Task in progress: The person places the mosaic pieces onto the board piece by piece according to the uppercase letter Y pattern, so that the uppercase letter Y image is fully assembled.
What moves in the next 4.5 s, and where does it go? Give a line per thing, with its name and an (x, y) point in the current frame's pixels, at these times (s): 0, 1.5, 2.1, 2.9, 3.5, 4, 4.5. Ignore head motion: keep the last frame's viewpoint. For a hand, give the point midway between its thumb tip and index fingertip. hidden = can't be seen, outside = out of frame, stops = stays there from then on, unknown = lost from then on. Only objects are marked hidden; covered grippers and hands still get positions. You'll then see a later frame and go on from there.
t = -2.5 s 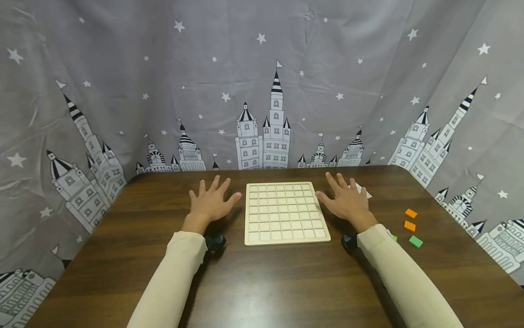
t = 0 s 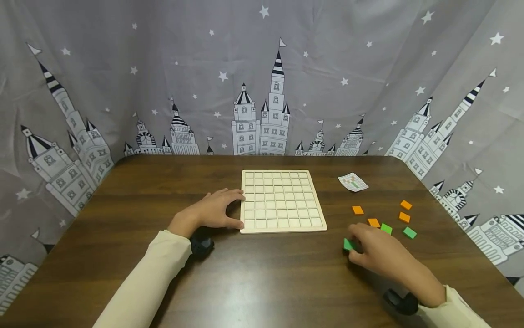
green square tile: (348, 244) (282, 213) stops
lime green square tile: (386, 229) (386, 229) (386, 229) (386, 228) (386, 227) (351, 208) (283, 201)
right hand: (340, 249) (273, 215) (276, 213) (325, 210) (372, 228) (341, 210) (273, 202)

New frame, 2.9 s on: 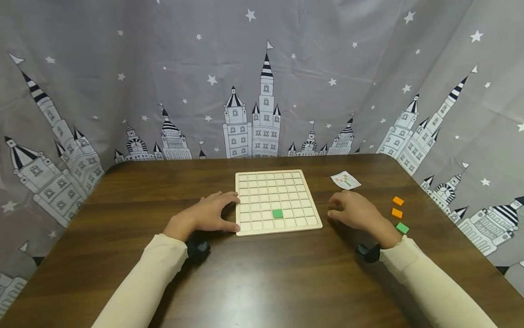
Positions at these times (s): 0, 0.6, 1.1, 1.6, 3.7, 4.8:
lime green square tile: (379, 224) (379, 223) (343, 206) (277, 202) stops
green square tile: (402, 228) (402, 228) (402, 228) (402, 228) hidden (384, 217)
right hand: (319, 209) (365, 225) (334, 208) (267, 204) (378, 219) (371, 217)

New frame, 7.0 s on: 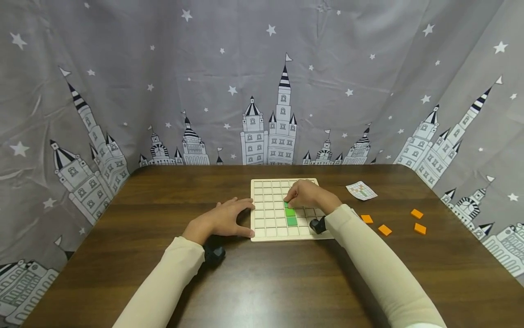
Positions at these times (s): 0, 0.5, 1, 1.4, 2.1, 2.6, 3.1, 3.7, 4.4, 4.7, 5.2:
orange square tile: (385, 230) (385, 230) (384, 229) (383, 228) (350, 205) (292, 182) (266, 189) stops
right hand: (277, 204) (283, 198) (364, 223) (371, 231) (339, 207) (281, 185) (256, 192) (255, 192) (257, 193) (257, 192) (280, 184)

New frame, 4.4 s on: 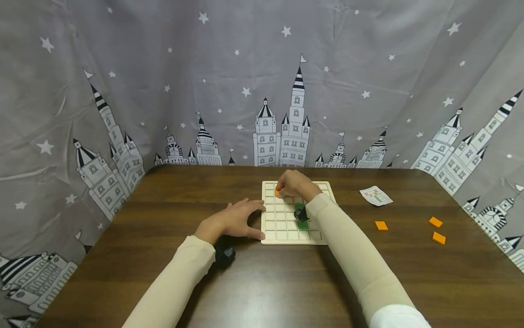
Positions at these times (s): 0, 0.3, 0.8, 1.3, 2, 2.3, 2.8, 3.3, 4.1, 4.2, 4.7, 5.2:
orange square tile: (381, 225) (381, 225) hidden hidden (377, 223) (349, 205) (292, 198) stops
right hand: (268, 194) (268, 194) (291, 186) unknown

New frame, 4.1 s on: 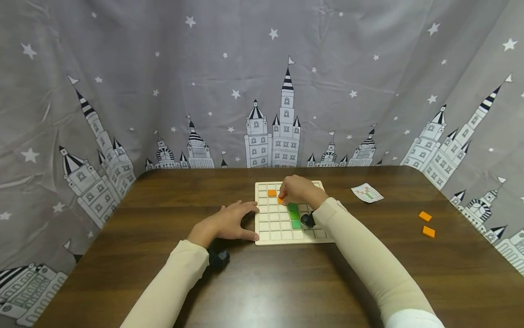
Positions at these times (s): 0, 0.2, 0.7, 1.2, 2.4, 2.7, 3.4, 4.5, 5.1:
orange square tile: (428, 231) (428, 231) (428, 231) (428, 231) (395, 215) (352, 199) (300, 199) stops
right hand: (272, 201) (272, 202) (305, 186) (393, 218) (383, 217) (341, 202) (290, 200) (291, 199) (309, 192)

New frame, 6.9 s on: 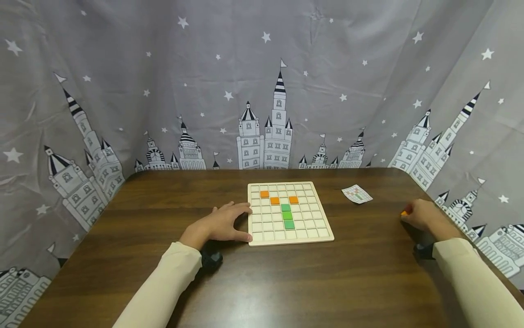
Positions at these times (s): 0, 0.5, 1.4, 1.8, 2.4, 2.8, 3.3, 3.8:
orange square tile: (382, 204) (357, 193) (300, 191) stops

